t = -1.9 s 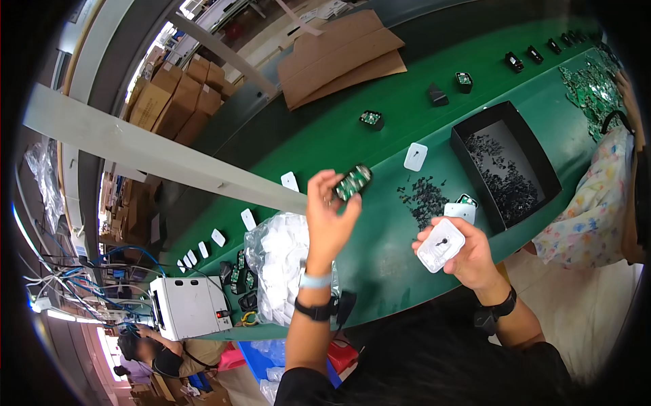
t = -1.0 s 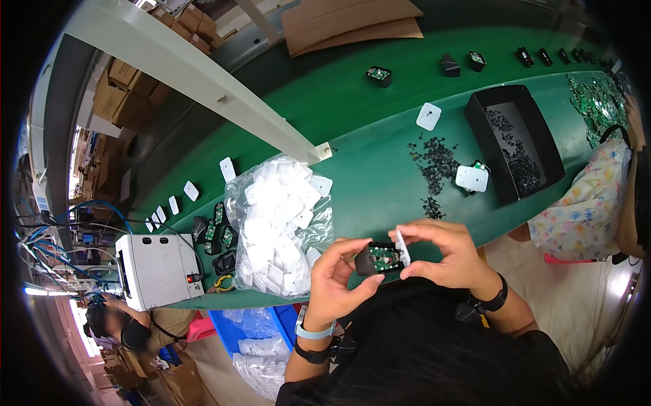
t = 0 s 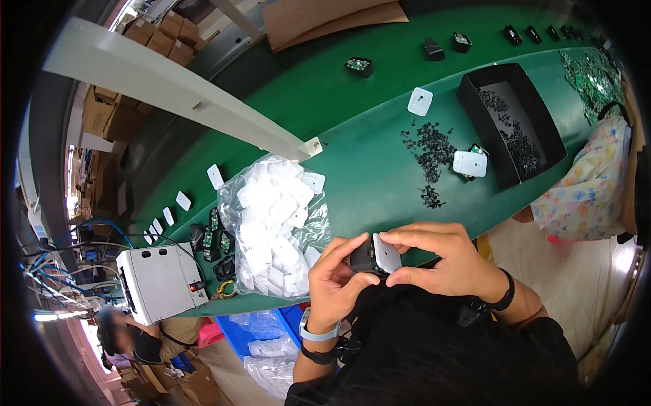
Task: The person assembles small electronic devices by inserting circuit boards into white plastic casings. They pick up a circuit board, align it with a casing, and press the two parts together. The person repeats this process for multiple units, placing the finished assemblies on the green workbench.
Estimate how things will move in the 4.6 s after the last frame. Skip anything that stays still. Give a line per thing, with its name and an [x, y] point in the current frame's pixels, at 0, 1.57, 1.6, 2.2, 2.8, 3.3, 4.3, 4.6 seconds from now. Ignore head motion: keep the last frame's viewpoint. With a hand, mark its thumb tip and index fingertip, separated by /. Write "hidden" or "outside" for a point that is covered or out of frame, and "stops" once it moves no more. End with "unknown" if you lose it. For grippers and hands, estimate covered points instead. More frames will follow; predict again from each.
black housing with circuit board: [365, 257] [356, 247] [355, 247] [355, 253] [358, 197] [333, 99] hidden hidden
white plastic cover: [386, 254] [371, 248] [371, 248] [364, 265] [354, 192] [328, 109] [283, 122] [283, 122]
white plastic cover: hidden hidden hidden hidden hidden hidden [304, 238] [310, 277]
left hand: [380, 278]/[364, 234] [362, 262]/[348, 223] [362, 263]/[348, 224] [352, 279]/[336, 233] [359, 228]/[326, 203] [310, 254]/[307, 245] [289, 244]/[282, 234] [300, 268]/[292, 264]
right hand: [391, 285]/[383, 237] [378, 271]/[375, 241] [377, 271]/[375, 241] [371, 272]/[367, 240] [365, 198]/[351, 174] [330, 112]/[318, 94] [455, 208]/[457, 205] [443, 177]/[444, 175]

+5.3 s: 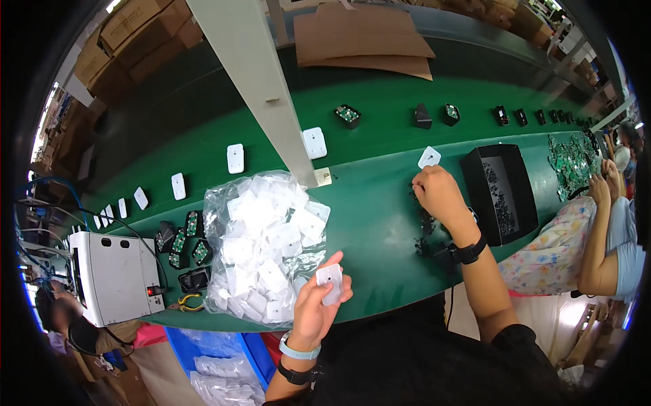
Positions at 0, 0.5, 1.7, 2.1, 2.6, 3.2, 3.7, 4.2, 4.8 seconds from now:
black housing with circuit board: [348, 116] [348, 116] [348, 116] [348, 116] [348, 116] [348, 116] [321, 118] [404, 279] [400, 291]
white plastic cover: [329, 283] [357, 278] [392, 281] [395, 277] [393, 282] [451, 252] [475, 252] [461, 263] [419, 287]
small black button: hidden hidden [399, 280] [399, 278] [389, 281] [442, 250] [464, 251] [451, 264] hidden
left hand: [330, 284]/[340, 255] [356, 274]/[367, 254] [391, 291]/[391, 261] [394, 285]/[396, 258] [385, 285]/[387, 268] [377, 211]/[362, 190] [331, 120]/[306, 115] [394, 301]/[384, 263] [398, 310]/[393, 271]
right hand: [419, 186]/[419, 185] [409, 248]/[412, 240] [406, 282]/[412, 275] [408, 280]/[414, 274] [393, 292]/[394, 276] [441, 274]/[435, 220] [470, 277]/[452, 227] [447, 300]/[449, 237] [407, 317]/[411, 270]

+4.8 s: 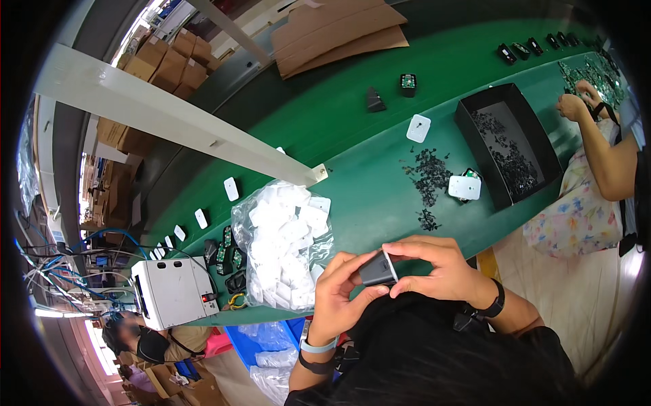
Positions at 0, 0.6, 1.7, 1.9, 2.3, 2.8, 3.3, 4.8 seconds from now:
black housing with circuit board: [374, 270] [370, 261] [339, 126] hidden hidden hidden hidden hidden
white plastic cover: [390, 265] [386, 257] [308, 142] [300, 145] stops
white plastic cover: hidden hidden hidden [331, 278] [326, 275] [323, 270] [355, 262] [356, 262]
left hand: [386, 289]/[374, 251] [384, 276]/[367, 239] [332, 278]/[326, 271] [332, 284]/[322, 270] [325, 277]/[319, 265] [314, 259]/[313, 251] [361, 273]/[341, 242] [356, 265]/[342, 249]
right hand: [391, 296]/[385, 248] [388, 286]/[382, 243] [341, 132]/[335, 118] [330, 128]/[329, 103] [423, 190]/[424, 180] [428, 209]/[431, 209] [419, 220]/[421, 217] [367, 266]/[368, 250]

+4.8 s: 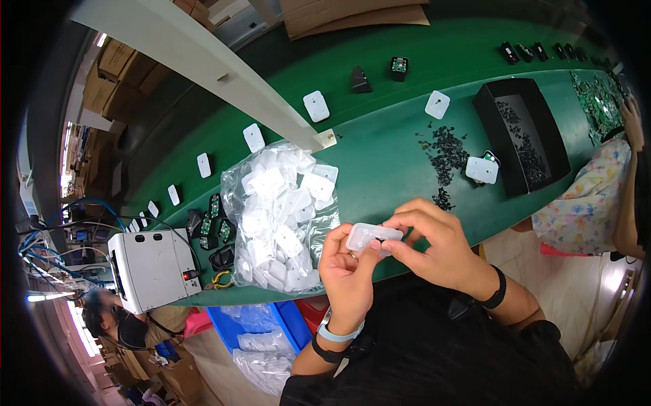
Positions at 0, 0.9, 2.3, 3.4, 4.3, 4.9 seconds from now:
black housing with circuit board: [360, 80] [360, 80] [378, 114] [390, 258] [377, 212] [320, 227]
white plastic cover: [373, 239] [399, 223] [499, 173] [416, 251] [393, 210] [318, 223]
small black button: [380, 241] [397, 229] [474, 185] hidden hidden hidden
left hand: [371, 243]/[356, 224] [384, 233]/[369, 218] [376, 125]/[363, 104] [398, 276]/[384, 236] [387, 224]/[377, 198] [349, 229]/[334, 203]
right hand: [387, 244]/[390, 226] [398, 243]/[392, 211] [479, 212]/[456, 160] [406, 283]/[397, 231] [398, 238]/[398, 210] [354, 240]/[341, 216]

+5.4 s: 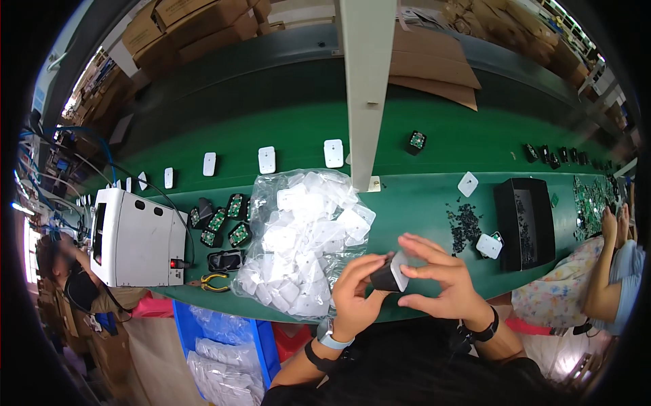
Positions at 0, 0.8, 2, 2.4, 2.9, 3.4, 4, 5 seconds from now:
white plastic cover: [400, 271] hidden [377, 147] stops
white plastic cover: hidden hidden [356, 230] [367, 226] [361, 226] [398, 252] [398, 282] [427, 283]
left hand: [387, 279]/[384, 262] [346, 266]/[341, 260] [312, 280]/[307, 278] outside outside outside/[384, 404] [383, 263]/[407, 262] [420, 302]/[413, 258]
right hand: [403, 295]/[402, 273] [379, 157]/[386, 149] [379, 261]/[380, 256] [366, 244]/[378, 219] [359, 244]/[368, 225] [409, 252]/[410, 237] [453, 215]/[455, 215] [432, 288]/[439, 281]

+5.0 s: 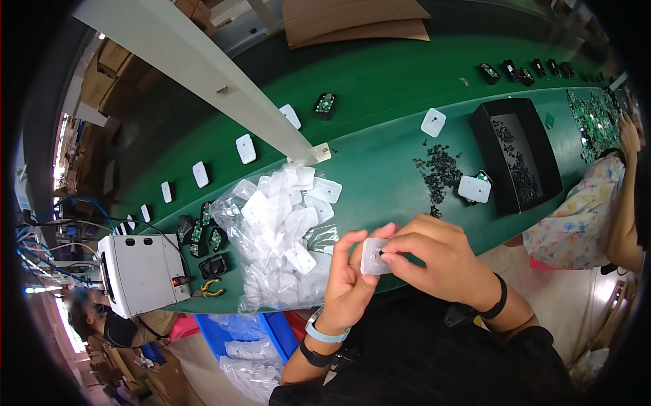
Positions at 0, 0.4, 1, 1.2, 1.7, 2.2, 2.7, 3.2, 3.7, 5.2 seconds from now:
black housing with circuit board: [325, 106] [325, 106] [325, 106] [325, 106] [317, 109] [334, 132] [426, 256] [426, 251] [430, 249] [391, 234]
white plastic cover: [376, 256] [386, 259] [391, 252] [381, 255] [331, 259] [322, 256] [380, 246] [376, 247] [392, 252] [399, 240]
small black button: [380, 253] [384, 258] [383, 253] [383, 252] [331, 254] [322, 251] [379, 241] [374, 242] hidden hidden
left hand: [371, 279]/[362, 228] [381, 276]/[376, 230] [384, 258]/[380, 236] [376, 259]/[376, 237] [331, 258]/[325, 244] [326, 259]/[328, 239] [363, 245]/[385, 228] [362, 256]/[371, 227] [387, 267]/[386, 236] [390, 255]/[384, 238]
right hand: [390, 259]/[394, 251] [394, 265]/[401, 255] [391, 254]/[396, 237] [401, 273]/[398, 227] [332, 125]/[313, 102] [345, 142]/[339, 129] [409, 267]/[416, 239] [416, 260]/[419, 234] [412, 257]/[417, 235] [390, 253]/[394, 222]

